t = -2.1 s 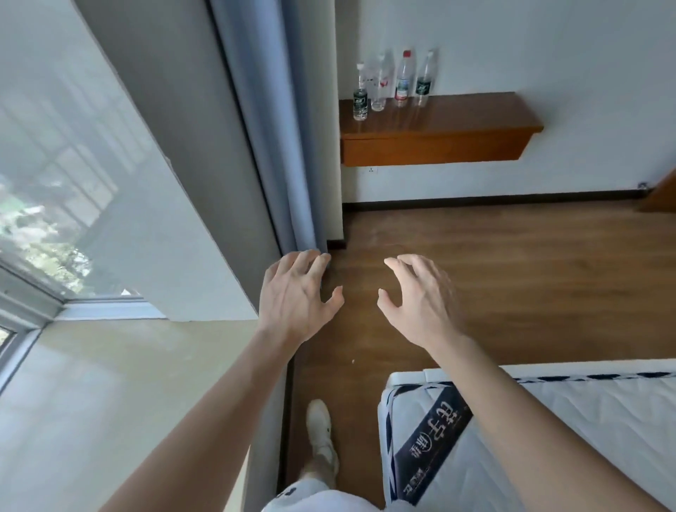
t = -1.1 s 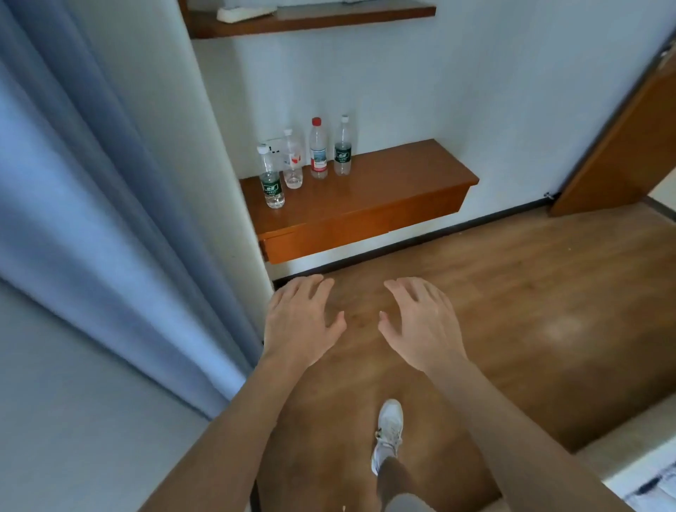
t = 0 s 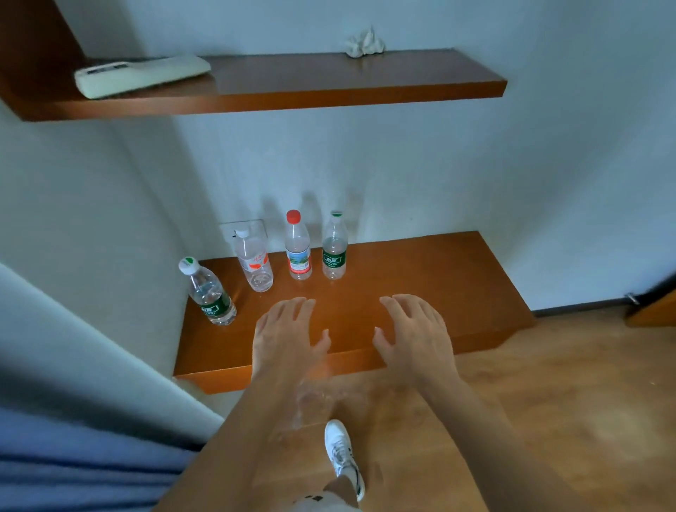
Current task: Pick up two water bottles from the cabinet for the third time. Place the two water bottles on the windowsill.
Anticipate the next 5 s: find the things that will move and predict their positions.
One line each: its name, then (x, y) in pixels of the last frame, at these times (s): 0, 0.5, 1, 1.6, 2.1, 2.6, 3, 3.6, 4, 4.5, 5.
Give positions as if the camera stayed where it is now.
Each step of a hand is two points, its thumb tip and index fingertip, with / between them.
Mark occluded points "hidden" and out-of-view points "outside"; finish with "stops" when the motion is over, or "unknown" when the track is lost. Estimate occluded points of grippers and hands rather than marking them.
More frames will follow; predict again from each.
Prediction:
red-capped water bottle: (298, 247) (298, 247) (298, 247) (299, 241) (312, 219) (296, 224) (271, 281) outside outside hidden hidden
green-label water bottle: (335, 247) (335, 247) (335, 247) (333, 242) (358, 215) (344, 218) (315, 248) (208, 485) outside hidden hidden
left hand: (329, 327)/(313, 296) (311, 270)/(291, 252) (311, 254)/(275, 246) (316, 239)/(290, 234) (328, 214)/(305, 204) (314, 215)/(293, 208) (288, 258)/(256, 267) outside unknown
right hand: (374, 329)/(383, 299) (351, 263)/(356, 245) (327, 255)/(341, 231) (317, 247)/(335, 231) (337, 207)/(357, 189) (323, 217)/(336, 196) (299, 256)/(294, 225) outside/(175, 501) outside unknown

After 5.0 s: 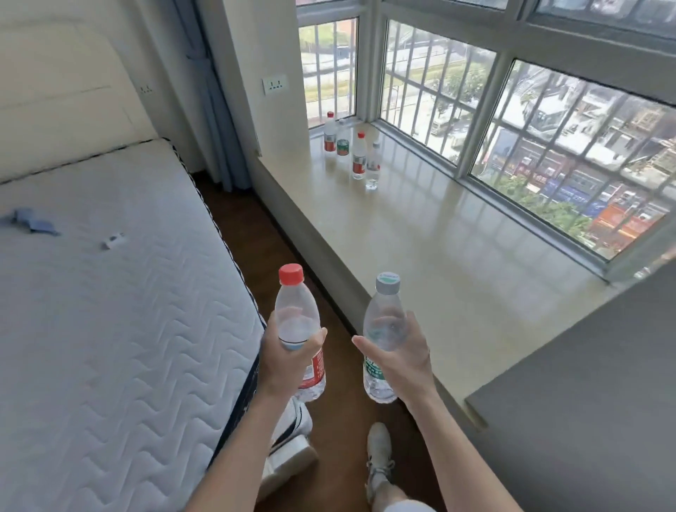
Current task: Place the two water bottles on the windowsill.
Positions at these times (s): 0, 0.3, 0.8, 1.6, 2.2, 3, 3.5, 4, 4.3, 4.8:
red-capped water bottle: (300, 333) (303, 246) (283, 206) (211, 129) (229, 91) (287, 91) (308, 130) (310, 140) (311, 146) (310, 147)
green-label water bottle: (383, 338) (377, 232) (334, 192) (247, 115) (256, 80) (308, 89) (320, 131) (320, 142) stops
left hand: (325, 332)/(300, 312) (323, 241)/(299, 233) (301, 203)/(278, 192) (227, 128)/(209, 121) (240, 94)/(230, 86) (291, 100)/(291, 91) (308, 132)/(312, 130) (310, 146)/(313, 137) (309, 148)/(311, 147) (310, 150)/(311, 147)
right hand: (351, 339)/(379, 323) (352, 234)/(371, 226) (315, 198)/(327, 191) (233, 120)/(249, 116) (246, 85)/(261, 87) (301, 104)/(315, 99) (311, 136)/(326, 141) (311, 152)/(324, 148) stops

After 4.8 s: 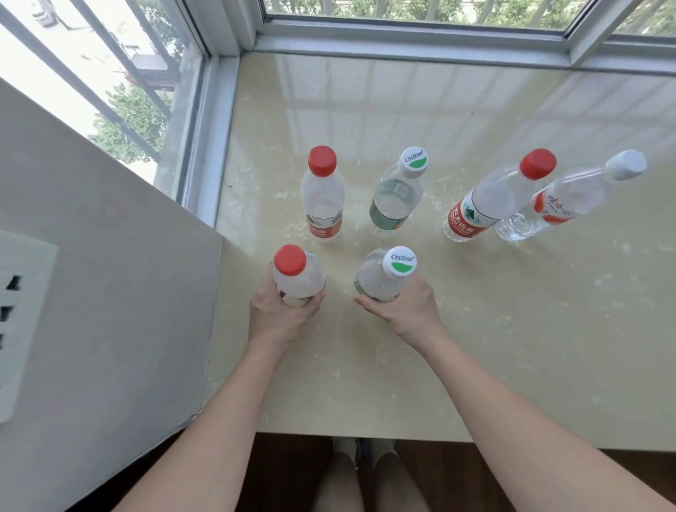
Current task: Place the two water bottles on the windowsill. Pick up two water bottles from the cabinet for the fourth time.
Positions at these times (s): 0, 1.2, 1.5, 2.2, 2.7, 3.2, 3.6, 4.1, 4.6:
green-label water bottle: (383, 273) outside outside hidden hidden hidden hidden hidden hidden

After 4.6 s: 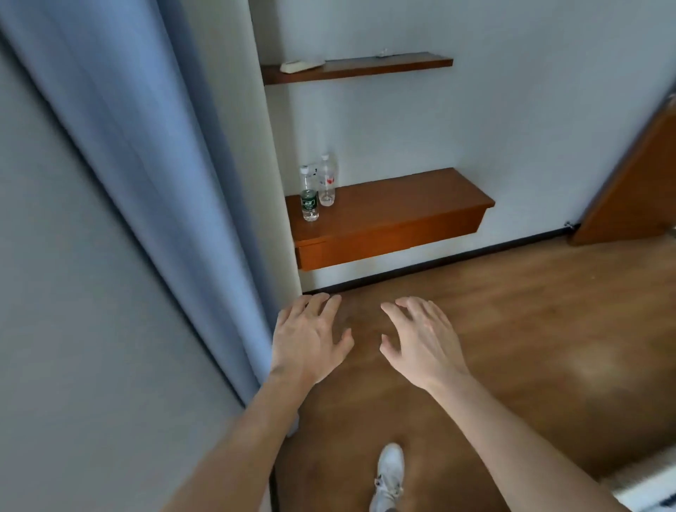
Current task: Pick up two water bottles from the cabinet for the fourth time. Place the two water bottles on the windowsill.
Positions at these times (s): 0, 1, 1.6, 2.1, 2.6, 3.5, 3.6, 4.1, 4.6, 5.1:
green-label water bottle: (308, 195) (308, 195) (308, 195) (308, 195) (305, 196) (305, 152) (306, 151) (306, 161) (327, 215) (371, 312)
white-capped water bottle with red and white label: (326, 182) (326, 182) (326, 182) (326, 182) (324, 183) (325, 154) (325, 154) (314, 163) (312, 203) (328, 286)
left hand: (350, 328)/(337, 297) (386, 185)/(375, 173) (338, 181)/(326, 179) (321, 190)/(297, 194) (321, 187)/(297, 194) (319, 143)/(304, 143) (318, 142)/(304, 143) (316, 150)/(302, 153) (327, 198)/(318, 206) (357, 289)/(362, 303)
right hand: (381, 339)/(385, 307) (399, 191)/(400, 179) (351, 176)/(349, 168) (331, 184)/(332, 173) (322, 185)/(320, 183) (323, 160)/(321, 144) (322, 159)/(320, 144) (318, 166)/(306, 155) (327, 208)/(303, 196) (354, 285)/(317, 289)

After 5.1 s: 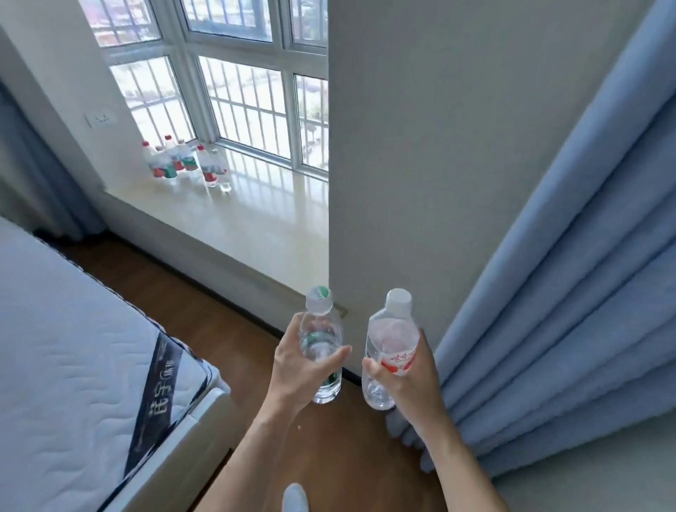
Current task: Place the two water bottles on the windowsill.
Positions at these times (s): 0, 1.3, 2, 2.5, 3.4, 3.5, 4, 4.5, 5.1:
green-label water bottle: (321, 345) (157, 183) (74, 162) (21, 144) (43, 99) (56, 99) (111, 105) (146, 135) (181, 164)
white-capped water bottle with red and white label: (389, 349) (194, 171) (109, 156) (58, 137) (67, 94) (82, 98) (126, 104) (158, 134) (196, 165)
left hand: (351, 351)/(327, 327) (180, 191)/(156, 180) (98, 169)/(70, 159) (48, 153)/(24, 145) (63, 110)/(50, 103) (75, 109)/(63, 103) (121, 114)/(122, 111) (150, 147)/(154, 143) (185, 172)/(189, 170)
right hand: (363, 364)/(388, 328) (186, 186)/(194, 176) (105, 172)/(108, 160) (57, 152)/(61, 141) (64, 106)/(74, 101) (80, 112)/(89, 105) (127, 119)/(138, 112) (154, 147)/(170, 149) (193, 179)/(205, 174)

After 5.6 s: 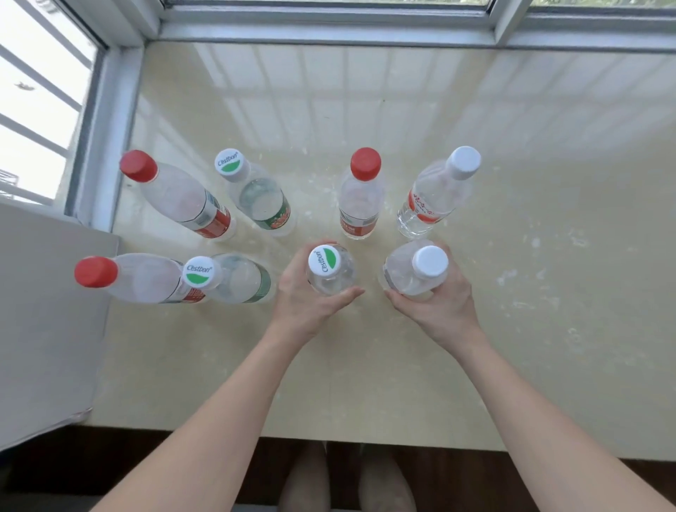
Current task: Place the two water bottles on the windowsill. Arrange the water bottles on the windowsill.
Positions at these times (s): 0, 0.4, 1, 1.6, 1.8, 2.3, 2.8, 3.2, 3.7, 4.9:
red-capped water bottle: (146, 279) (146, 279) (146, 279) (146, 279) (146, 279) (146, 279) (146, 279) (146, 279) (152, 278) (182, 285)
green-label water bottle: (231, 278) (231, 278) (231, 278) (231, 278) (231, 278) (231, 278) (231, 278) (231, 278) (240, 275) (213, 297)
green-label water bottle: (331, 269) (332, 274) (337, 277) (343, 279) (346, 277) (354, 280) stops
white-capped water bottle with red and white label: (414, 268) (414, 280) (431, 288) (436, 285) (433, 282) (440, 285) (434, 285) stops
left hand: (360, 293)/(336, 253) (365, 297)/(337, 255) (363, 299)/(336, 250) (363, 304)/(338, 263) (364, 305)/(342, 273) (370, 312)/(346, 267) (237, 382)/(214, 353) (190, 317)/(154, 282) (183, 303)/(154, 270) (155, 332)/(116, 265)
right hand: (386, 295)/(413, 254) (385, 303)/(412, 262) (403, 308)/(431, 254) (401, 305)/(432, 261) (404, 308)/(423, 270) (412, 313)/(429, 273) (319, 383)/(342, 348) (228, 311)/(267, 264) (214, 301)/(250, 264) (186, 350)/(260, 257)

